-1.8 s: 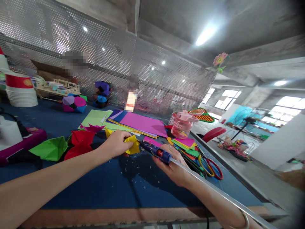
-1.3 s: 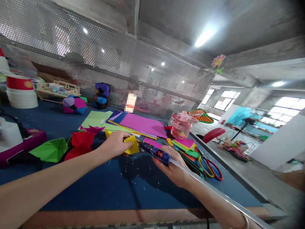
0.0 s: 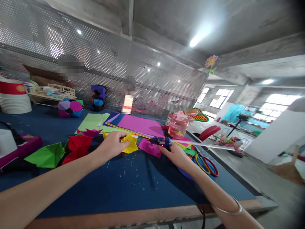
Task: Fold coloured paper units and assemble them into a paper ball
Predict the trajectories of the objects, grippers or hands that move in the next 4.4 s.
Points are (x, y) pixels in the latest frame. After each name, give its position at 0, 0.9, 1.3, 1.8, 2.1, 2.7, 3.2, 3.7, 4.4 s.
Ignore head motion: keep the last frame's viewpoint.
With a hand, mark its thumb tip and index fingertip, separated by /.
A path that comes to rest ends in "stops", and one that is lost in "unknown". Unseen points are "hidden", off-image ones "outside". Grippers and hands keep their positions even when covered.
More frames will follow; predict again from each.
yellow folded paper unit: (130, 144) (133, 148) (133, 152) (134, 155) (134, 156) (131, 152) (131, 150) (136, 145) (133, 146)
left hand: (133, 143)/(133, 141) (137, 147)/(137, 146) (137, 152)/(136, 152) (133, 151)/(134, 155) (134, 152)/(134, 155) (134, 150)/(134, 151) (136, 148)/(136, 149) (141, 151)/(141, 144) (136, 145)/(136, 142)
right hand: (159, 145)/(162, 151) (138, 141)/(138, 144) (139, 149)/(140, 150) (137, 150)/(138, 152) (139, 151)/(136, 152) (140, 147)/(135, 148) (134, 153)/(136, 160) (141, 148)/(143, 155) (136, 152)/(139, 156)

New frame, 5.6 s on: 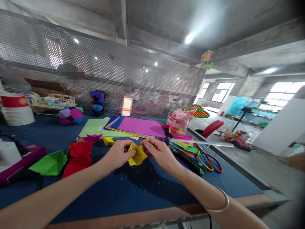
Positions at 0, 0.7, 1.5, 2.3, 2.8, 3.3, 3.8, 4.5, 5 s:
yellow folded paper unit: (137, 155) (133, 150) (133, 150) (134, 154) (134, 154) (132, 150) (133, 150) (134, 153) (132, 156)
dark blue hot glue gun: (165, 141) (162, 142) (156, 155) (155, 156) (156, 155) (157, 155) (163, 143) stops
left hand: (138, 152)/(137, 152) (135, 148)/(135, 146) (134, 148)/(133, 148) (134, 150)/(132, 153) (134, 149)/(132, 152) (133, 146)/(130, 150) (132, 147)/(132, 148) (134, 149)/(133, 150) (136, 154)/(135, 152)
right hand: (144, 141)/(141, 146) (160, 149)/(161, 148) (153, 159)/(158, 161) (152, 161)/(157, 163) (153, 160)/(159, 163) (154, 159)/(158, 162) (160, 147)/(163, 153) (151, 151)/(149, 155) (138, 151)/(140, 155)

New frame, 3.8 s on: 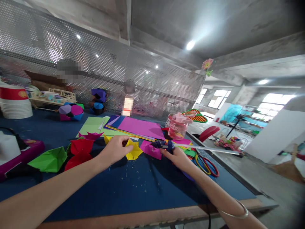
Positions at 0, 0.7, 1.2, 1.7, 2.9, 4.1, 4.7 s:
yellow folded paper unit: (134, 150) (135, 153) (134, 156) (135, 159) (135, 160) (136, 157) (136, 160)
left hand: (134, 147)/(133, 148) (136, 150)/(135, 150) (138, 155)/(136, 153) (138, 157)/(137, 155) (133, 157)/(136, 158) (137, 152)/(136, 154) (137, 153)/(139, 155)
right hand: (160, 149)/(163, 155) (153, 152)/(151, 156) (141, 151)/(141, 156) (142, 154)/(142, 156) (140, 157)/(140, 159) (139, 153)/(139, 155) (142, 156)/(140, 157)

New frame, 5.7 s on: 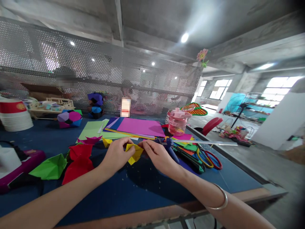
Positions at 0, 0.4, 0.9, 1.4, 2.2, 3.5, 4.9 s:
yellow folded paper unit: (135, 153) (135, 152) (138, 157) (140, 161) (142, 158) (131, 147) (131, 150)
dark blue hot glue gun: (165, 143) (165, 143) (165, 143) (165, 143) (165, 143) (159, 137) (151, 151)
left hand: (133, 147)/(133, 149) (131, 146)/(132, 145) (137, 149)/(138, 150) (137, 152)/(139, 153) (141, 151)/(143, 154) (131, 142)/(132, 145) (132, 145)/(131, 151)
right hand: (143, 144)/(139, 148) (139, 156)/(142, 161) (144, 151)/(140, 150) (144, 149)/(142, 152) (144, 145)/(144, 150) (156, 141)/(163, 147) (149, 156)/(154, 157)

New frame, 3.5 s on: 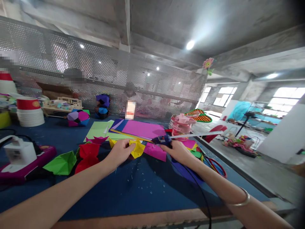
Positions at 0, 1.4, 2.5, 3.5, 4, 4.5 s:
yellow folded paper unit: (137, 149) (136, 152) (136, 150) (137, 150) (140, 156) (141, 161)
dark blue hot glue gun: (163, 141) (157, 154) (157, 153) (172, 147) stops
left hand: (137, 144)/(138, 147) (138, 147)/(137, 153) (136, 144)/(133, 151) (136, 146)/(134, 151) (143, 151)/(145, 154) (142, 156)/(144, 160)
right hand: (160, 145)/(167, 151) (155, 159)/(160, 161) (155, 158)/(160, 161) (181, 158)/(188, 167) (145, 146)/(146, 151) (147, 157)/(147, 159)

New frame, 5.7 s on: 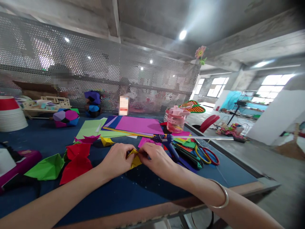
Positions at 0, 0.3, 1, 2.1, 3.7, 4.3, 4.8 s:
yellow folded paper unit: (135, 160) (135, 160) (136, 160) (137, 161) (103, 125) (125, 146) (107, 123)
left hand: (134, 154)/(137, 158) (133, 154)/(135, 157) (136, 152)/(137, 156) (134, 152)/(135, 155) (106, 122)/(102, 126) (129, 141)/(126, 145) (107, 120)/(104, 125)
right hand: (140, 154)/(140, 156) (141, 153)/(139, 156) (142, 153)/(140, 155) (142, 151)/(141, 154) (143, 150)/(140, 153) (146, 145)/(141, 134) (155, 135)/(159, 148)

